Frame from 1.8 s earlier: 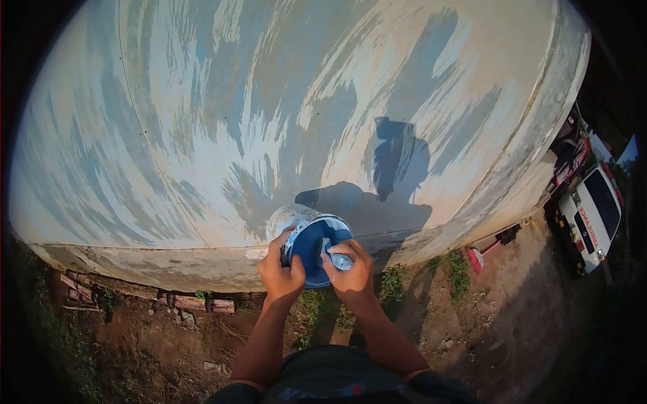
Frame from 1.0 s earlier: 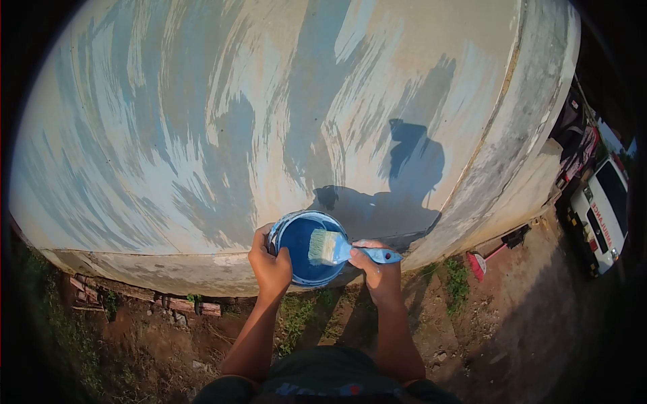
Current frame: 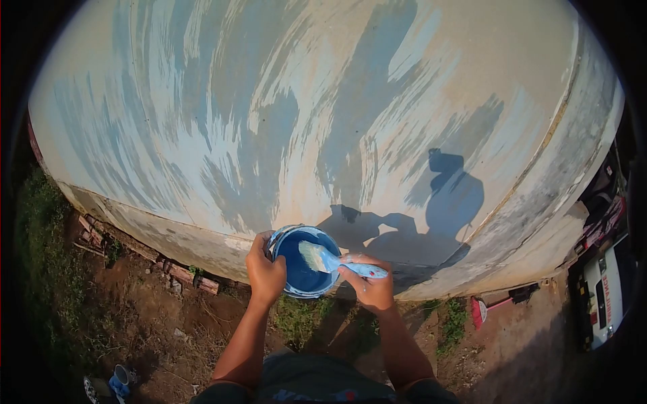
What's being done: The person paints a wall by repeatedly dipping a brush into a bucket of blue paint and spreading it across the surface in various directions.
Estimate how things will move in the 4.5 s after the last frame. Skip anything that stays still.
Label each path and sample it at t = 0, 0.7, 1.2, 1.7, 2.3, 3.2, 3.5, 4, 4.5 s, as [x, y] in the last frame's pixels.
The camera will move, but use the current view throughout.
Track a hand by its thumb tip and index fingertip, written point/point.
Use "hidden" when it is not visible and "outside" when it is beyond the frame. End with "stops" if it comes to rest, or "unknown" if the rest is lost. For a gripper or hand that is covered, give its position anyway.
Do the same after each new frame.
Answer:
small blue paint bucket: [305, 262] [274, 217] [245, 236] [255, 239] [259, 252] [242, 273] stops
blue-handled paintbrush: [337, 264] [299, 43] [310, 76] [297, 166] [309, 189] [318, 166] [292, 228] [285, 186] [289, 146]
left hand: [277, 258]/[276, 238] [252, 205]/[255, 185] [225, 228]/[227, 211] [230, 234]/[229, 217] [236, 245]/[236, 229] [222, 271]/[219, 256] [218, 274]/[215, 260] stops
right hand: [340, 268]/[345, 260] [306, 59]/[295, 42] [318, 92]/[304, 76] [301, 179]/[296, 171] [314, 202]/[309, 194] [314, 183]/[305, 173] [297, 236]/[290, 232] [287, 200]/[280, 192] [289, 160]/[281, 152]

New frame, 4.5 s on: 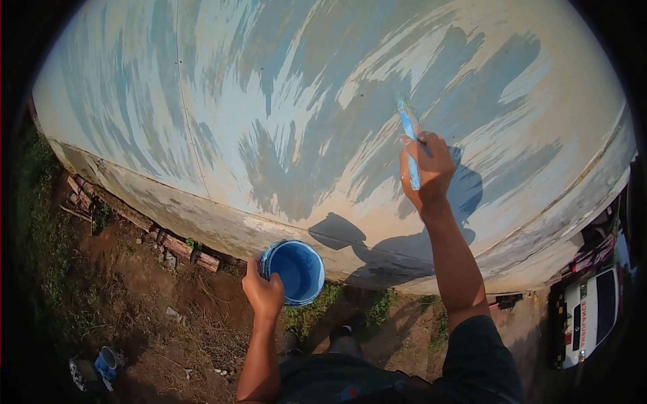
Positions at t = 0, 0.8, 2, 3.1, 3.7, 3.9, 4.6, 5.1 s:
small blue paint bucket: [293, 273] [312, 261] [296, 270] [286, 279] [302, 272] [303, 269] [279, 278] [265, 289]
blue-handled paintbrush: [409, 139] [450, 150] [356, 236] [355, 193] [415, 137] [362, 175] [312, 164] [344, 104]
left hand: [269, 273]/[262, 254] [288, 260]/[284, 241] [272, 270]/[267, 251] [263, 281]/[257, 262] [275, 273]/[268, 254] [275, 268]/[269, 251] [254, 281]/[244, 262] [240, 292]/[231, 274]
right hand: [401, 154]/[400, 144] [443, 164]/[441, 153] [358, 249]/[355, 244] [351, 206]/[350, 200] [410, 151]/[410, 142] [357, 192]/[356, 186] [308, 176]/[306, 174] [341, 121]/[337, 114]

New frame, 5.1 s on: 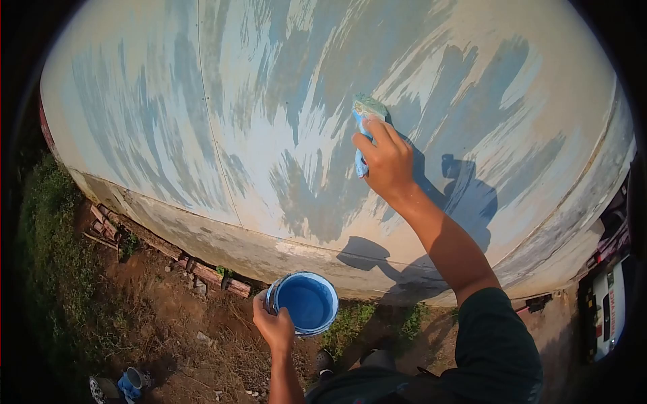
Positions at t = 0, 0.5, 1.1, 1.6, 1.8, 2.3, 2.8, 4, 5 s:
small blue paint bucket: [303, 304] [304, 301] [316, 292] [305, 291] [299, 285] [284, 269] [320, 233] [382, 191] [373, 197]
blue-handled paintbrush: [365, 131] [335, 195] [345, 141] [366, 54] [345, 90] [401, 83] [385, 152] [509, 38] [437, 144]
left hand: [280, 308]/[270, 292] [280, 304]/[271, 288] [290, 293]/[280, 276] [279, 294]/[267, 277] [269, 291]/[257, 271] [258, 265]/[253, 245] [289, 224]/[290, 199] [345, 164]/[353, 125] [332, 169]/[344, 130]
right hand: [364, 146]/[360, 141] [341, 206]/[338, 203] [341, 156]/[341, 154] [368, 67]/[369, 62] [339, 104]/[339, 104] [411, 90]/[402, 83] [394, 160]/[389, 154] [509, 48]/[509, 36] [436, 154]/[433, 145]

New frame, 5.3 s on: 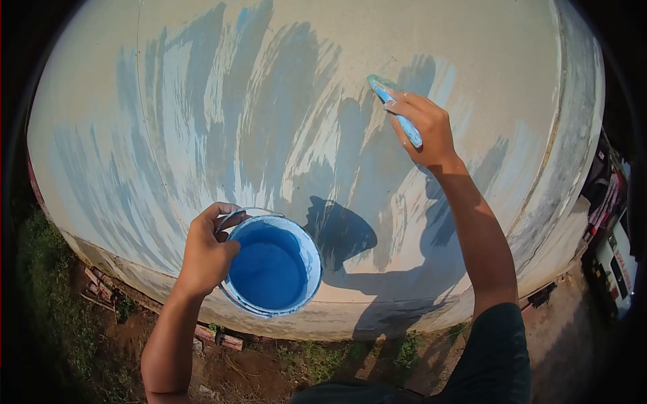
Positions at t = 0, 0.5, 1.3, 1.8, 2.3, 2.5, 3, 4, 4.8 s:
small blue paint bucket: [270, 264] [277, 273] [272, 276] [267, 258] [235, 286] [231, 297] [232, 309] [325, 320] [331, 336]
blue-handled paintbrush: [393, 109] [388, 158] [369, 172] [338, 217] [330, 144] [314, 246] [351, 182] [366, 311] [367, 311]
left hand: [233, 249]/[240, 217] [243, 250]/[252, 221] [233, 255]/[242, 222] [219, 239]/[226, 200] [197, 269]/[203, 233] [201, 278]/[203, 249] [209, 297]/[214, 275] [300, 316]/[301, 296] [304, 325]/[324, 323]
right hand: [396, 121]/[389, 111] [396, 166]/[390, 160] [379, 181]/[371, 174] [347, 227]/[341, 221] [334, 156]/[329, 151] [316, 258]/[311, 251] [346, 196]/[338, 189] [352, 313]/[356, 302] [353, 315]/[353, 306]

